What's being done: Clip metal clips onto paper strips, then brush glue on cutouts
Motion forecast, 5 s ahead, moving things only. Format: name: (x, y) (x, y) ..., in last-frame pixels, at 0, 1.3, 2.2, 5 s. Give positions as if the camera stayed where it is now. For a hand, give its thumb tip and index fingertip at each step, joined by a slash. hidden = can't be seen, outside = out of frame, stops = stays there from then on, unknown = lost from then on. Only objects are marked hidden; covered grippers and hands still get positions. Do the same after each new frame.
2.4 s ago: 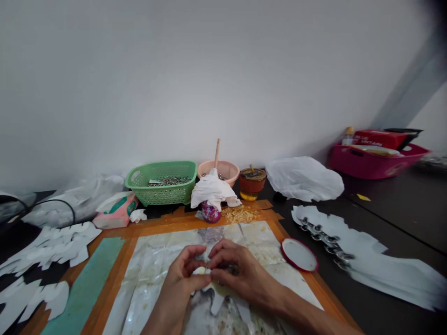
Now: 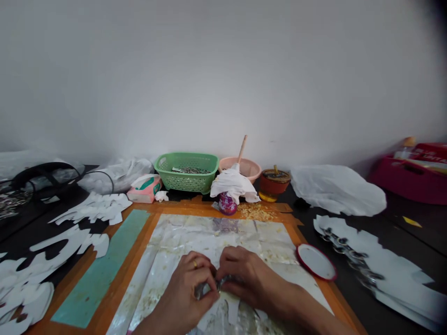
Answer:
left hand: (214, 293)/(217, 298) (216, 297)/(215, 299) (213, 290)/(213, 294) (203, 287)/(214, 274)
right hand: (222, 285)/(216, 285) (227, 290)/(222, 299) (224, 300)/(226, 313) (234, 315)/(231, 304)

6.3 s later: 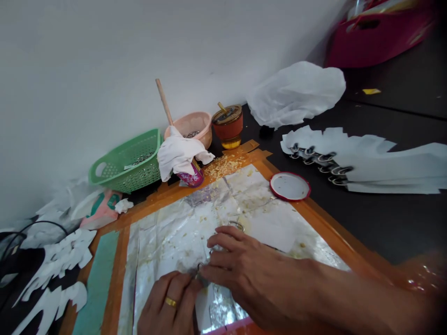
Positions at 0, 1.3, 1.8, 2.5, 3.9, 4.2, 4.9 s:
white cutout with metal clips: (205, 288) (207, 297) (208, 296) (205, 290) (208, 290) (222, 261) (214, 290)
left hand: (183, 293)/(198, 284) (192, 273)/(186, 263) (189, 278)/(184, 270) (188, 302)/(201, 279) (208, 307)/(207, 291) (212, 305)/(207, 292) unknown
right hand: (228, 293)/(216, 286) (230, 298)/(214, 290) (231, 300)/(211, 290) (230, 290)/(205, 287) (205, 288)/(215, 300) (198, 254)/(193, 255) (214, 283)/(200, 262)

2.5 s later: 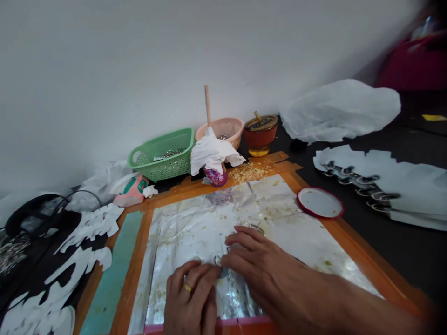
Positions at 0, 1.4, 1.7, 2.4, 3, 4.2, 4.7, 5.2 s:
white cutout with metal clips: (222, 279) (224, 279) (239, 258) (231, 280) (229, 264) (233, 251) (231, 258) (225, 258)
left hand: (203, 286)/(218, 269) (221, 297)/(222, 281) (224, 296)/(222, 282) unknown
right hand: (247, 284)/(223, 276) (225, 275)/(231, 288) (224, 242)/(218, 242) (230, 275)/(221, 252) (223, 242)/(218, 250) (215, 229)/(216, 240) (216, 229)/(213, 233) (218, 228)/(219, 230)

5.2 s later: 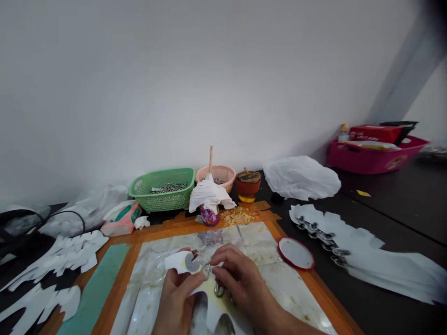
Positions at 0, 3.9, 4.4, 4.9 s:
white cutout with metal clips: (215, 301) hidden hidden outside

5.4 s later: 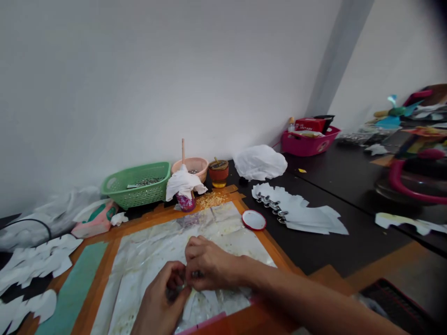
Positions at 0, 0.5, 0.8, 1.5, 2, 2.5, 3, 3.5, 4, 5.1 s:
white cutout with metal clips: (198, 298) (197, 294) (205, 286) (199, 290) (192, 298) (188, 300) (185, 299) (185, 298) (188, 299) (189, 295)
left hand: (186, 285)/(187, 278) (187, 285)/(187, 293) (186, 286)/(188, 295) (184, 286)/(187, 296) (183, 287)/(187, 295) (184, 286)/(187, 292) (181, 290)/(188, 294) (181, 289)/(187, 297) stops
right hand: (188, 283)/(190, 282) (190, 286)/(194, 284) (195, 278)/(191, 273) (191, 283)/(192, 286) (191, 291)/(193, 293) (189, 283)/(186, 291) (191, 279)/(196, 298) (190, 283)/(194, 298) (199, 297)/(201, 300) (207, 297)/(200, 296)

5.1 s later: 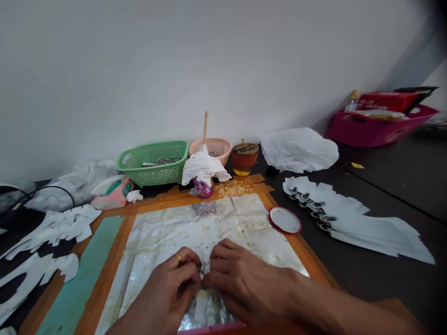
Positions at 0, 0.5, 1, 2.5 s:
left hand: (193, 282)/(198, 297) (190, 291)/(198, 297) (194, 281)/(198, 289) (187, 293)/(194, 296)
right hand: (223, 299)/(214, 296) (223, 310)/(215, 304) (223, 312)/(208, 310) (220, 294)/(200, 296)

